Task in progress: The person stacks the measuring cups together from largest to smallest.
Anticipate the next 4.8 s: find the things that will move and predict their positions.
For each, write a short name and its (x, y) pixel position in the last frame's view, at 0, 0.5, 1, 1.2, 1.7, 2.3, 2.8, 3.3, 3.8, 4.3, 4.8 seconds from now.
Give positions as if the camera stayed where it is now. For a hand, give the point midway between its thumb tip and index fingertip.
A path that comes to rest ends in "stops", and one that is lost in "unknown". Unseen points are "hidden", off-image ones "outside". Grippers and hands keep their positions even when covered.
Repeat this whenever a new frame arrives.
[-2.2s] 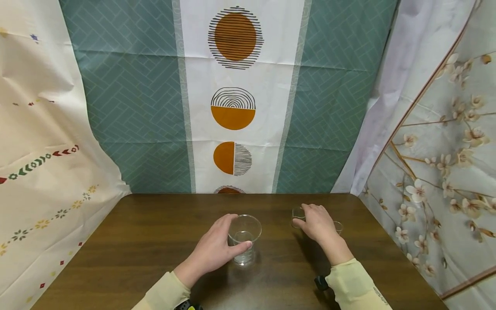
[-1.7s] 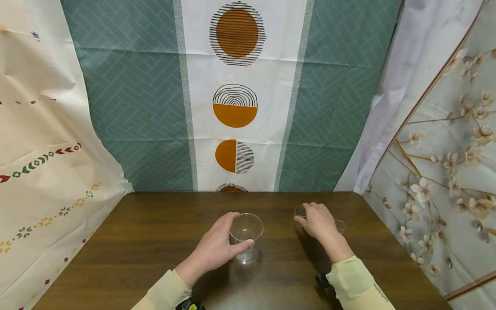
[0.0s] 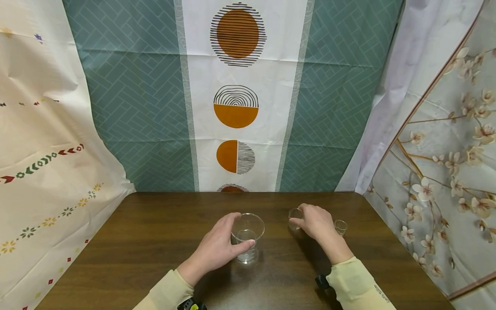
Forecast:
medium clear glass measuring cup: (295, 219) (293, 217) (291, 216) (291, 216) (289, 215) (288, 214) (287, 212) (284, 212) (281, 210) (277, 210) (274, 209)
right hand: (293, 216) (290, 216) (289, 214) (287, 214) (286, 214) (286, 213) (285, 214) (282, 212) (278, 212) (274, 210) (272, 210)

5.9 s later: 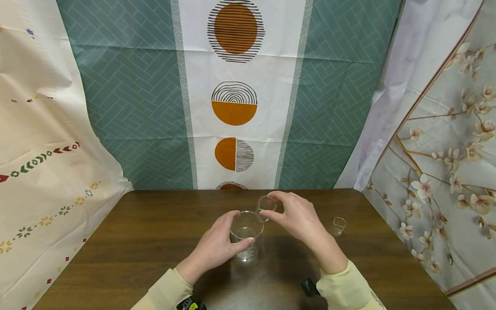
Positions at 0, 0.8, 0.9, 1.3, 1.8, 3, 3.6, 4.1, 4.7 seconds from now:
medium clear glass measuring cup: (266, 208) (258, 211) (256, 212) (253, 217) (251, 222) (249, 226) stops
right hand: (263, 209) (254, 212) (253, 213) (249, 217) (247, 221) (245, 225) stops

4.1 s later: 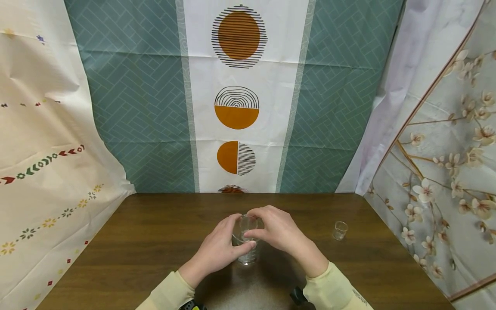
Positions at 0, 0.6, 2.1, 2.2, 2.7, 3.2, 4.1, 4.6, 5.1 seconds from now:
medium clear glass measuring cup: (249, 228) (248, 228) (247, 233) (247, 235) (246, 236) (246, 238) (245, 242) stops
right hand: (244, 228) (243, 229) (244, 235) (244, 235) (244, 236) stops

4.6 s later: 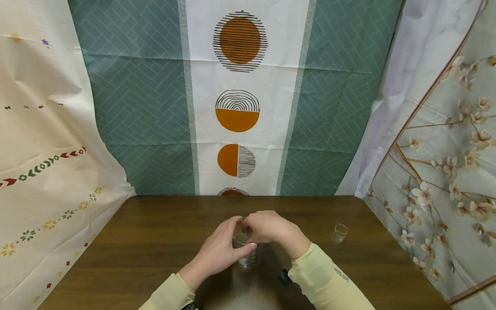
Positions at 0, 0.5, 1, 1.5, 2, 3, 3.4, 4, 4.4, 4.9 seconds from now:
right hand: (243, 241) (242, 240) (242, 241) (243, 241) (243, 241) (241, 239) (241, 237) (244, 234) (248, 232) (251, 231)

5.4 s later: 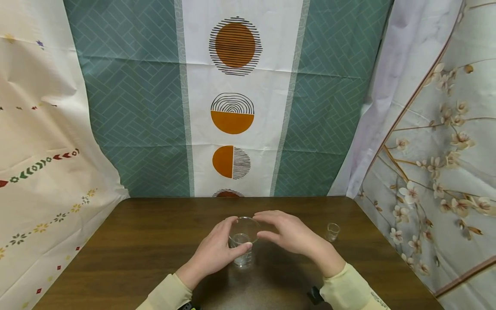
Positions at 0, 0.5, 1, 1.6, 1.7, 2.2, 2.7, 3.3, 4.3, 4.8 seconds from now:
right hand: (253, 227) (262, 224) (273, 221) (287, 220) (289, 220) (301, 219) (310, 218) (317, 217) (326, 217) (328, 220)

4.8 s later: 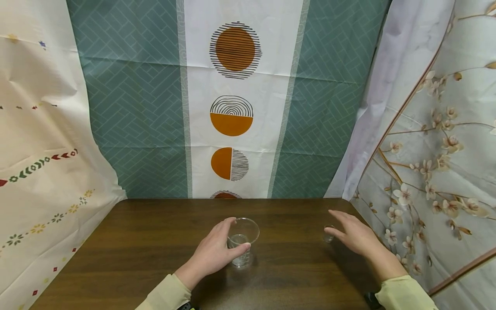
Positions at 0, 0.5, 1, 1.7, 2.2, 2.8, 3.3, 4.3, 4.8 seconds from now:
right hand: (325, 221) (326, 224) (326, 226) (328, 229) stops

